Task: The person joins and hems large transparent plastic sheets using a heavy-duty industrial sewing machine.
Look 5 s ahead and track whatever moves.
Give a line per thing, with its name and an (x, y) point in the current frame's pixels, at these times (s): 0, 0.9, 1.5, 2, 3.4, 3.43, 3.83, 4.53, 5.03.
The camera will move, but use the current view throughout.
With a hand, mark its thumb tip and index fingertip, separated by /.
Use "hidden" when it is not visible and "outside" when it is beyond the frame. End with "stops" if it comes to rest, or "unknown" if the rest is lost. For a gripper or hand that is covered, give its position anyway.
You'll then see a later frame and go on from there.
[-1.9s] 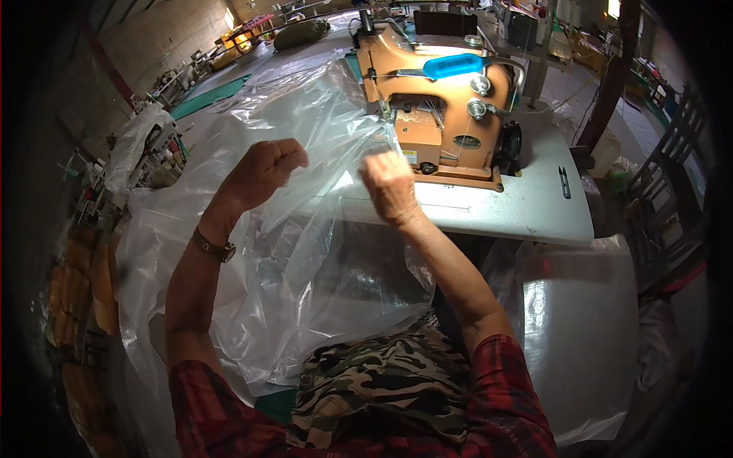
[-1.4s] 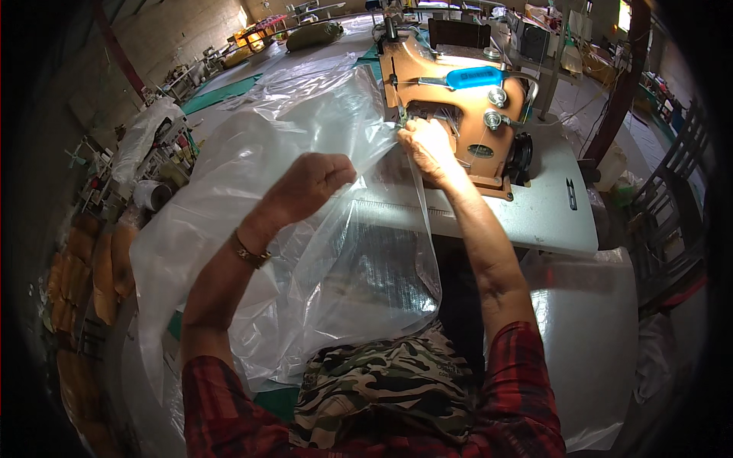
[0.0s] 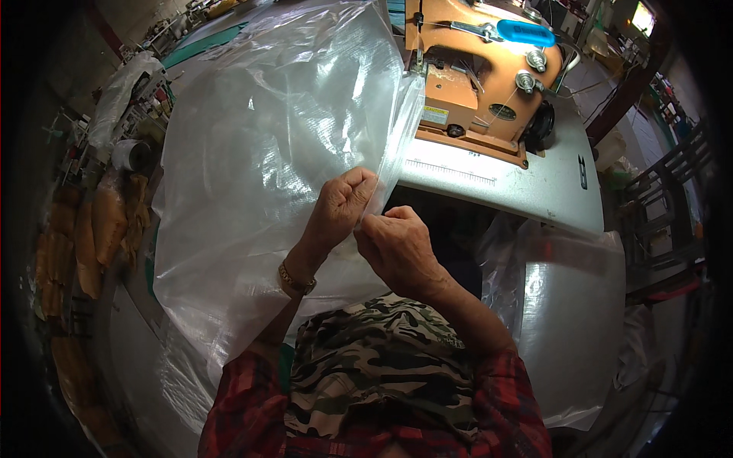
large transparent plastic sheet: (275, 172) (263, 120) (276, 122) (263, 105) (262, 157) (262, 161) (268, 163) stops
left hand: (373, 181)/(373, 190) (344, 168)/(345, 167) (353, 199)/(364, 182) (339, 195)/(345, 185) (361, 200)/(361, 201) (361, 202)/(361, 202) (359, 202)/(364, 189) (353, 194)/(370, 160) (355, 196)/(363, 162)
right hand: (358, 237)/(369, 241) (280, 158)/(284, 149) (270, 163)/(273, 151) (308, 153)/(308, 141) (397, 128)/(390, 129) (399, 130)/(391, 131) (406, 123)/(401, 119) (407, 103)/(402, 101) (383, 163)/(376, 150)

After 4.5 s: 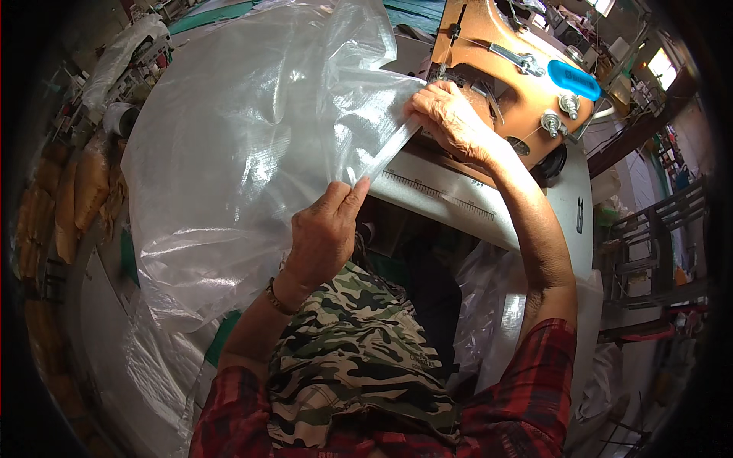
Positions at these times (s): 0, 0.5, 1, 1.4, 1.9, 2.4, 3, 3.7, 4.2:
large transparent plastic sheet: (258, 160) (256, 160) (256, 148) (252, 147) (256, 149) (258, 150) (259, 151) (268, 146) (272, 142)
left hand: (344, 212)/(368, 179) (346, 213)/(360, 179) (364, 190)/(360, 182) (357, 175)/(355, 174) (350, 190)/(368, 161) (357, 182)/(375, 150) (372, 186)/(385, 163) (388, 200)/(400, 183) (401, 205)/(411, 186)
right hand: (417, 119)/(412, 115) (381, 181)/(375, 166) (386, 171)/(387, 164) (420, 122)/(420, 118) (427, 115)/(421, 111) (422, 114)/(421, 111) (420, 113)/(421, 112) (434, 121)/(444, 100) (426, 123)/(434, 100)

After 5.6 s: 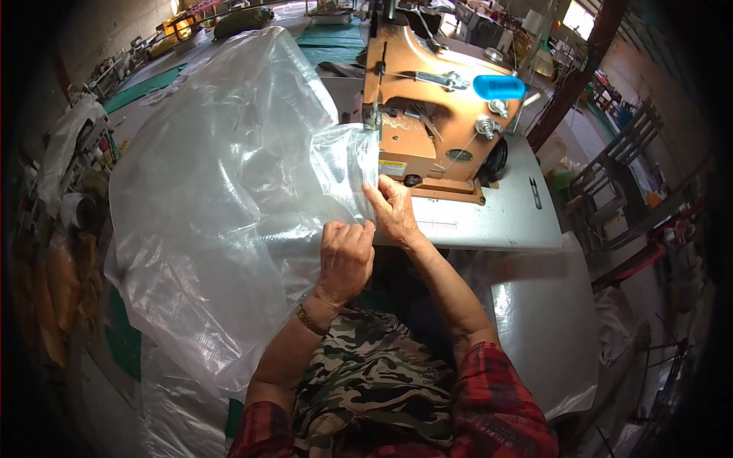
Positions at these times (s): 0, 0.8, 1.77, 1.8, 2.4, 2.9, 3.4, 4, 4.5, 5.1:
large transparent plastic sheet: (235, 206) (242, 214) (240, 245) (240, 249) (236, 260) (241, 279) (251, 266) (258, 219) (230, 249) (245, 278)
left hand: (367, 243)/(372, 224) (369, 196)/(360, 171) (249, 309)/(241, 285) (249, 311)/(241, 287) (281, 306)/(276, 295) (332, 333)/(330, 326) (324, 334)/(321, 330) (307, 338)/(319, 329) (320, 335)/(323, 321) (320, 328)/(319, 306)
right hand: (362, 185)/(370, 198) (371, 177)/(365, 190) (362, 366)/(355, 368) (371, 368)/(364, 371) (360, 366)/(353, 370) (330, 376)/(333, 374) (322, 381)/(330, 379) (184, 256)/(178, 236) (336, 291)/(336, 289) (336, 279)/(337, 276)

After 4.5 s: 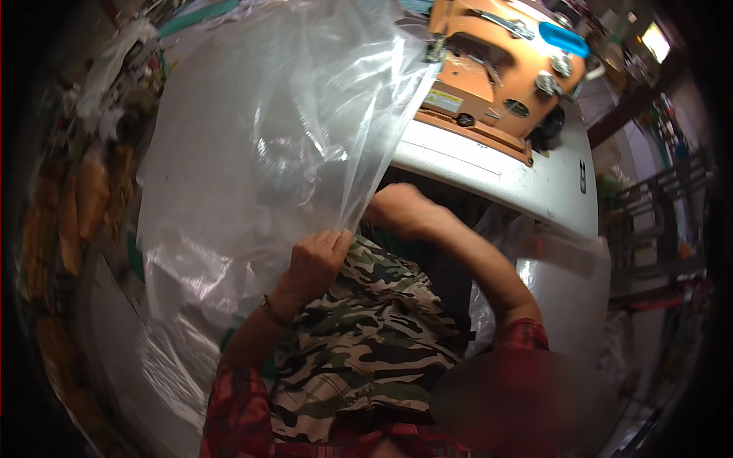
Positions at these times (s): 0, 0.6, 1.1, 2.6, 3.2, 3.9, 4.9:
large transparent plastic sheet: (269, 149) (278, 177) (272, 177) (271, 151) (273, 141) (285, 143) (299, 101)
left hand: (339, 251)/(346, 237) (342, 244)/(346, 221) (353, 237)/(348, 224) (350, 221)/(354, 207) (334, 215)/(338, 202) (361, 237)/(371, 218) (408, 123)/(417, 116)
right hand: (366, 213)/(367, 212) (370, 195)/(372, 192) (375, 213)/(372, 201) (378, 179)/(395, 157) (396, 127)/(412, 116) (420, 93)/(423, 73) (412, 104)/(416, 97)

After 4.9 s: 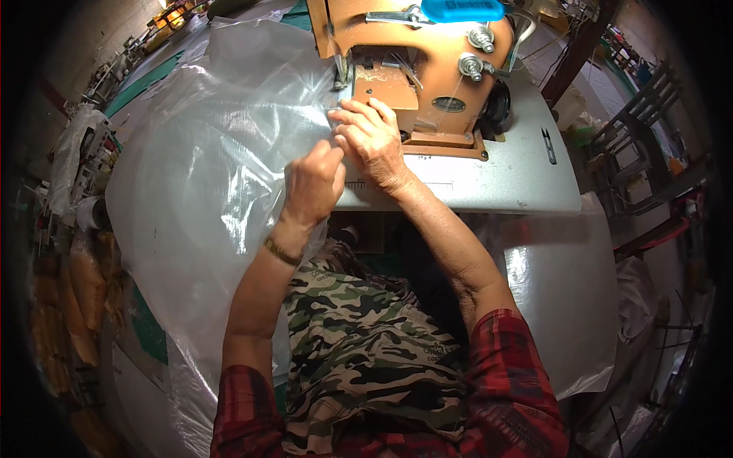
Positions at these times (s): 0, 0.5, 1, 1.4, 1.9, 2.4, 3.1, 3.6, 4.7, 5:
large transparent plastic sheet: (223, 177) (228, 220) (225, 221) (228, 199) (212, 214) (230, 228) (227, 260) (221, 278) (232, 276) (231, 277)
left hand: (337, 162)/(344, 152) (297, 311)/(291, 292) (290, 332)/(275, 314) (276, 317)/(259, 307) (159, 303)/(153, 293) (190, 319)/(178, 314) (260, 295)/(279, 269) (311, 315)/(307, 311) (307, 326)/(308, 315) (307, 327)/(311, 316)
right hand: (337, 139)/(339, 132) (357, 225)/(357, 212) (312, 256)/(310, 232) (297, 239)/(295, 233) (314, 333)/(306, 341) (344, 317)/(337, 318) (351, 327)/(341, 329) (335, 355)/(332, 357) (320, 349)/(328, 344) (322, 349)/(327, 340)

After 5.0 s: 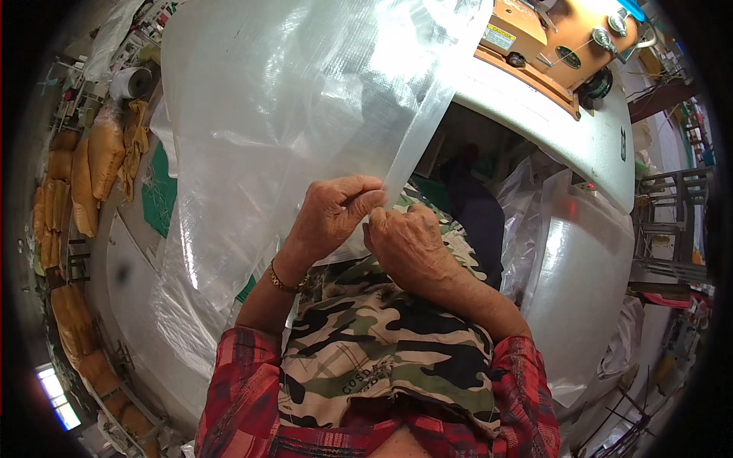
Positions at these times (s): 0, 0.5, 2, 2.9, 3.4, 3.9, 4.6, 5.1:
large transparent plastic sheet: (304, 120) (304, 99) (324, 131) (315, 133) (310, 131) (311, 117) (323, 59) (326, 42)
left hand: (374, 197)/(382, 187) (364, 191)/(376, 174) (395, 213)/(383, 206) (391, 203)/(385, 172) (393, 197)/(394, 172) (392, 195)/(401, 170) (399, 198)/(412, 178) (408, 170)/(417, 157)
right hand: (374, 231)/(383, 224) (365, 117)/(369, 108) (414, 195)/(405, 188) (404, 188)/(392, 182) (407, 165)/(407, 157) (421, 150)/(435, 129) (453, 53)/(470, 54) (457, 44)/(449, 56)

